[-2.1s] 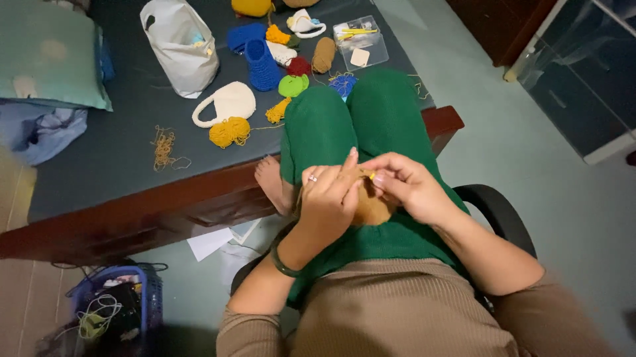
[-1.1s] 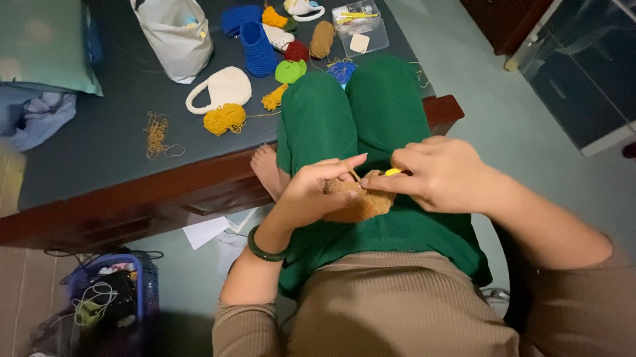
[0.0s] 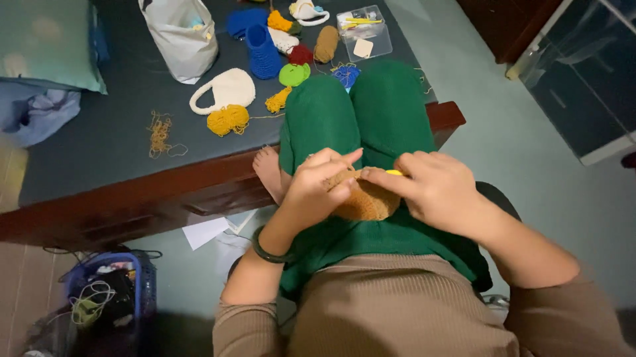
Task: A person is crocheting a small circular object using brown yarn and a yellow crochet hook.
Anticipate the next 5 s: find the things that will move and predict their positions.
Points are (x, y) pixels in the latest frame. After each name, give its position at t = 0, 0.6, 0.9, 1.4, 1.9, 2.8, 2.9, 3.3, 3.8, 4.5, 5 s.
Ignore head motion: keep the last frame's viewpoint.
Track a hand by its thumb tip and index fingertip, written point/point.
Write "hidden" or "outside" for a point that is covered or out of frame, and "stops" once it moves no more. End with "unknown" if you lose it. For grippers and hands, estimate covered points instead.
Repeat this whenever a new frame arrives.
brown circular crochet piece: (366, 197) (369, 201) (358, 197) (362, 193) (356, 198) (367, 206) (368, 207) (361, 203) (361, 204) (370, 210) (365, 200)
yellow crochet hook: (392, 173) (377, 175) (373, 175) (368, 170) (371, 169) (380, 180) (378, 181) (369, 171) (394, 169) (376, 185) (379, 169)
left hand: (361, 184)/(359, 174) (359, 190)/(346, 197) (347, 189)/(346, 173) (361, 172)/(353, 144) (355, 186)/(352, 162) (356, 183)/(365, 175) (358, 183)/(364, 178) (357, 171)/(350, 142) (365, 187)/(362, 180) (367, 197)/(372, 185) (367, 182)/(360, 157)
right hand: (399, 175)/(374, 173) (382, 177)/(359, 165) (378, 175)/(354, 171) (374, 172)/(367, 156) (378, 167)/(368, 169) (386, 180)/(361, 171) (383, 182)/(360, 174) (373, 174)/(366, 157) (396, 170)/(380, 171) (399, 185)/(368, 180) (381, 172)/(371, 158)

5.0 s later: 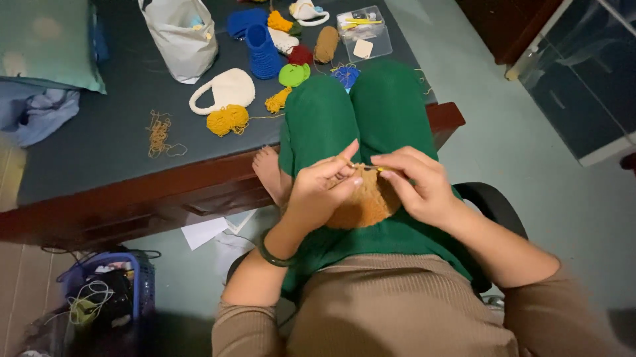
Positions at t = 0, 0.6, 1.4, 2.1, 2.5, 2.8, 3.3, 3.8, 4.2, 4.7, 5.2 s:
brown circular crochet piece: (365, 200) (371, 211) (370, 174) (372, 208) (364, 188) (359, 152) (359, 193) (369, 200) (364, 202) (365, 189) (365, 203)
yellow crochet hook: (380, 170) (392, 184) (383, 167) (400, 180) (388, 170) (368, 164) (392, 170) (378, 176) (367, 180) (370, 164) (365, 182)
left hand: (367, 182)/(360, 158) (359, 193)/(359, 201) (372, 189)/(371, 153) (353, 194)/(367, 187) (352, 178)/(361, 158) (358, 168)/(343, 137) (353, 184)/(357, 174) (361, 190)/(352, 197) (353, 194)/(347, 181) (366, 171)/(348, 139) (357, 188)/(356, 189)
right hand: (381, 172)/(371, 159) (400, 181)/(381, 183) (388, 165)/(374, 151) (412, 179)/(387, 183) (399, 181)/(379, 171) (375, 165)/(367, 160) (404, 175)/(375, 170) (389, 176)/(361, 165) (385, 182)/(360, 178) (376, 165)/(366, 145) (395, 168)/(369, 178)

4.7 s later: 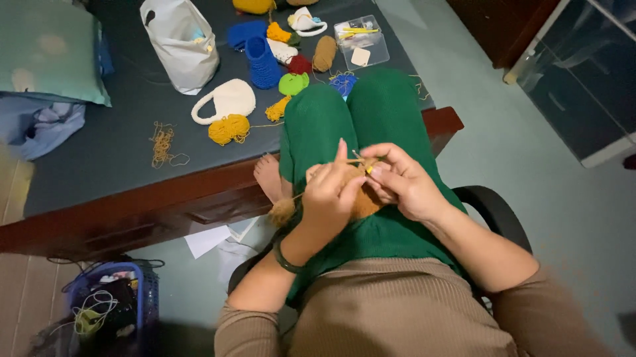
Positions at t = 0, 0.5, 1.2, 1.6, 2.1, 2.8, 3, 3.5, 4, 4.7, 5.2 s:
brown circular crochet piece: (364, 194) (364, 207) (364, 193) (358, 196) (364, 203) (362, 208) (360, 208) (352, 202) (353, 207) (352, 210) (364, 209)
yellow crochet hook: (369, 170) (363, 187) (383, 171) (378, 172) (382, 177) (365, 187) (363, 185) (371, 177) (378, 177) (386, 185) (375, 184)
left hand: (364, 176)/(346, 146) (356, 193)/(355, 194) (371, 184)/(352, 178) (364, 193)/(350, 171) (360, 197)/(360, 197) (345, 195)/(347, 186) (349, 188)/(348, 156) (360, 185)/(345, 141) (358, 197)/(349, 150) (361, 205)/(362, 183) (361, 190)/(365, 164)
right hand: (374, 170)/(364, 151) (392, 172)/(367, 183) (389, 182)/(367, 175) (382, 177)/(362, 175) (389, 177)/(365, 166) (382, 186)/(361, 186) (379, 185)/(358, 183) (376, 178)/(373, 157) (385, 175)/(380, 175) (393, 183)/(373, 179) (381, 183)/(360, 178)

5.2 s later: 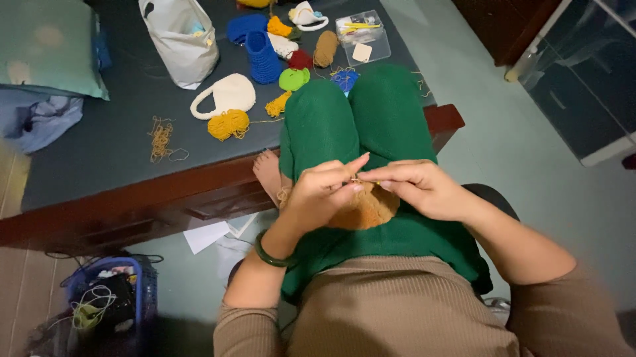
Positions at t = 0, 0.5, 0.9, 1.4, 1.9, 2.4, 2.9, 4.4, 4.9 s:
brown circular crochet piece: (365, 206) (361, 203) (364, 210) (364, 208) (351, 190) (355, 170) (350, 153) (439, 123) (451, 110)
yellow crochet hook: (376, 181) (377, 173) (381, 180) (374, 174) (380, 138) (356, 127) (380, 170) hidden hidden
left hand: (362, 188)/(366, 161) (358, 184)/(348, 147) (359, 193)/(360, 176) (361, 181)/(362, 186) (334, 156)/(343, 166) (302, 148)/(315, 158) (359, 172)/(363, 174) (151, 203)/(165, 200) (63, 251)/(71, 241)
right hand: (382, 181)/(361, 175) (380, 176)/(375, 166) (398, 173)/(386, 179) (377, 175)/(378, 173) (369, 185)/(359, 153) (397, 180)/(387, 132) (383, 184)/(378, 157) (493, 84)/(485, 88) unknown

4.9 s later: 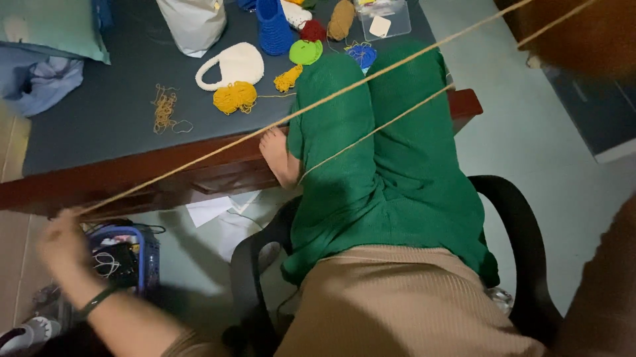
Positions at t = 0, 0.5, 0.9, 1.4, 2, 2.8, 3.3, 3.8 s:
brown circular crochet piece: (480, 95) (508, 74) (386, 154) (391, 167) (384, 153) (375, 179) (372, 199) (379, 196)
yellow crochet hook: hidden hidden hidden (398, 129) (407, 114) (397, 141) (394, 173) (404, 177)
left hand: (66, 218)/(74, 208) (174, 154)/(158, 139) (388, 155)/(372, 111) (391, 171)/(370, 123) (314, 146)/(322, 155) (316, 169)/(302, 138) (357, 173)/(361, 145) (367, 175)/(376, 152)

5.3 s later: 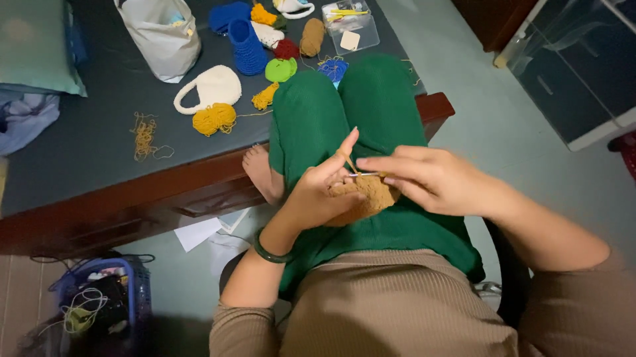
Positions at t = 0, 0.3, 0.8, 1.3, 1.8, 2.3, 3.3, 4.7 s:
brown circular crochet piece: (365, 198) (364, 199) (344, 154) (353, 163) (348, 172) (346, 174) (345, 167) (347, 164)
yellow crochet hook: (381, 175) (369, 175) (395, 163) (387, 160) (373, 177) (368, 174) (370, 153) (360, 159)
left hand: (361, 199)/(354, 137) (360, 200)/(358, 139) (346, 170)/(347, 141) (351, 179)/(346, 140) (354, 188)/(358, 149) (353, 183)/(359, 140) (342, 168)/(344, 132) (349, 167)/(340, 138)
right hand: (390, 175)/(365, 165) (389, 174)/(369, 174) (390, 172)/(373, 159) (392, 166)/(375, 152) (402, 181)/(384, 180) (397, 181)/(381, 179) (376, 159)/(365, 137) (362, 164)/(358, 152)

